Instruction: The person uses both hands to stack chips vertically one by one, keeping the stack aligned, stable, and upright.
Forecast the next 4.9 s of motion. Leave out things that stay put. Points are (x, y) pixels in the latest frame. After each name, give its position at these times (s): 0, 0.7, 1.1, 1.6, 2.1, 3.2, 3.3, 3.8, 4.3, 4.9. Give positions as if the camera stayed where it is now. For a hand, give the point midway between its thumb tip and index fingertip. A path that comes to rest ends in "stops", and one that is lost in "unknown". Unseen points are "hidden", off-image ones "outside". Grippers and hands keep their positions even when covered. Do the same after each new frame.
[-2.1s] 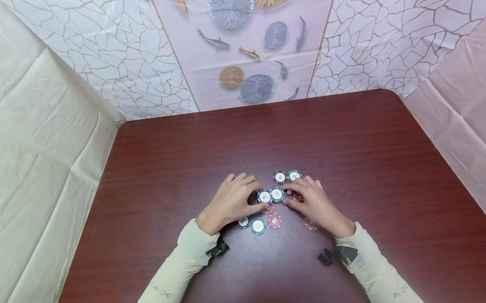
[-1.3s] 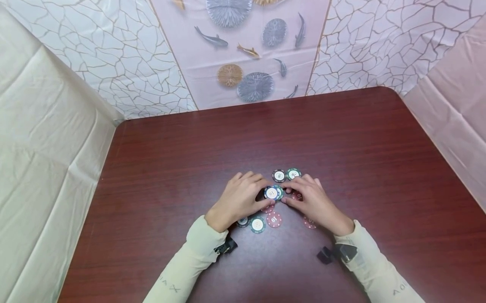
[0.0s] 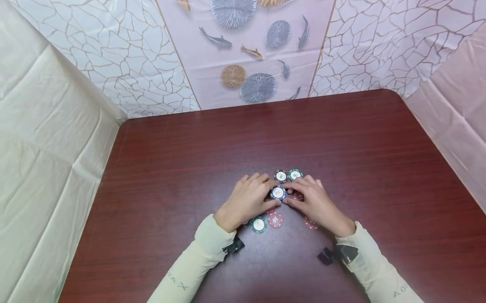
black poker chip: (244, 220) (244, 220) (244, 220) (243, 218) (244, 217) (246, 214) (247, 214) (252, 206) (264, 197) (273, 193)
left hand: (284, 192) (262, 198) (251, 210) (250, 217) (251, 217) (252, 214) (253, 213) (258, 205) (270, 197) (277, 192)

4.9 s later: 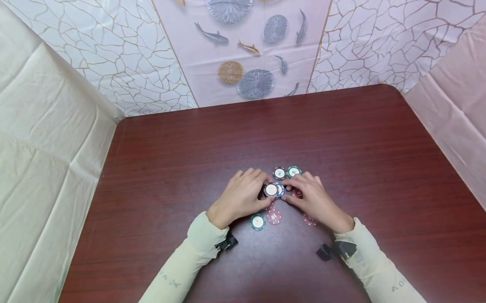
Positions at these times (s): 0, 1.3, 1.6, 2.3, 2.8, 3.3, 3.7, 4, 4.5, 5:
green poker chip: (258, 221) (258, 221) (258, 221) (258, 221) (258, 221) (258, 221) (258, 223) (258, 222) (258, 211) (262, 200)
left hand: (276, 189) (282, 188) (274, 190) (265, 210) (264, 220) (264, 219) (264, 222) (265, 221) (265, 210) (268, 199)

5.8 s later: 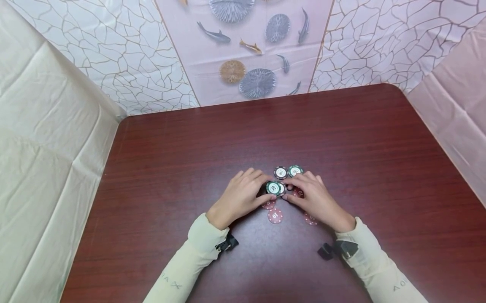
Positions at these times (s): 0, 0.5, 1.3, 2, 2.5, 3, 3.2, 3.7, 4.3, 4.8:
red poker chip: (269, 205) (269, 205) (269, 205) (269, 205) (269, 205) (267, 202) (266, 202) (264, 202) (265, 202) (268, 195)
left hand: (280, 187) (283, 187) (284, 187) (272, 190) (270, 197) (272, 200) (272, 200) (271, 201) (271, 203) (274, 195)

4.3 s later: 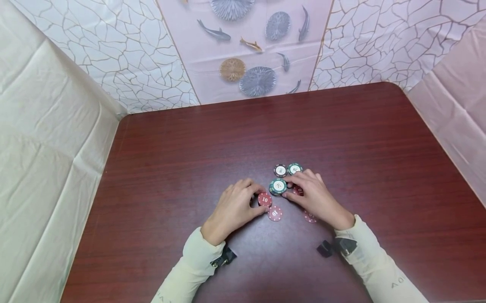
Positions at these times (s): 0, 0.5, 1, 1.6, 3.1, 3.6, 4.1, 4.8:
red poker chip: (265, 199) (268, 192) (273, 186) (279, 185) stops
left hand: (271, 201) (274, 193) (279, 185) (285, 185) (274, 204) (280, 210) stops

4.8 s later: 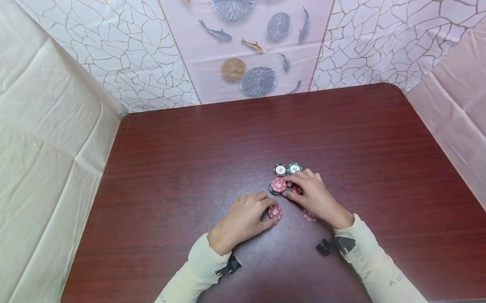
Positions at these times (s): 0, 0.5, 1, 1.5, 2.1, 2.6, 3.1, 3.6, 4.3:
red poker chip: (275, 212) (274, 202) (275, 187) (278, 184) stops
left hand: (281, 210) (280, 200) (280, 186) (282, 183) (284, 184) (281, 183) (280, 186) stops

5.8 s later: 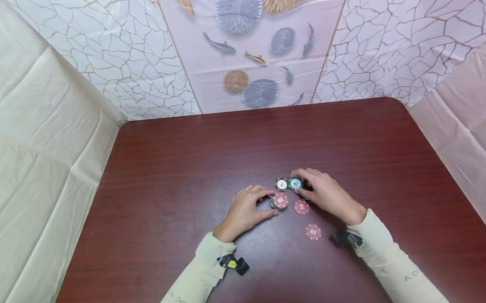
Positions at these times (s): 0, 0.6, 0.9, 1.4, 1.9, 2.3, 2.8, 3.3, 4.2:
green poker chip: (295, 183) (295, 188) (295, 190) (296, 189) (295, 193) (288, 198) (283, 198) stops
right hand: (297, 183) (298, 187) (297, 190) (300, 190) (298, 194) (292, 199) (287, 199) (284, 198) (312, 192)

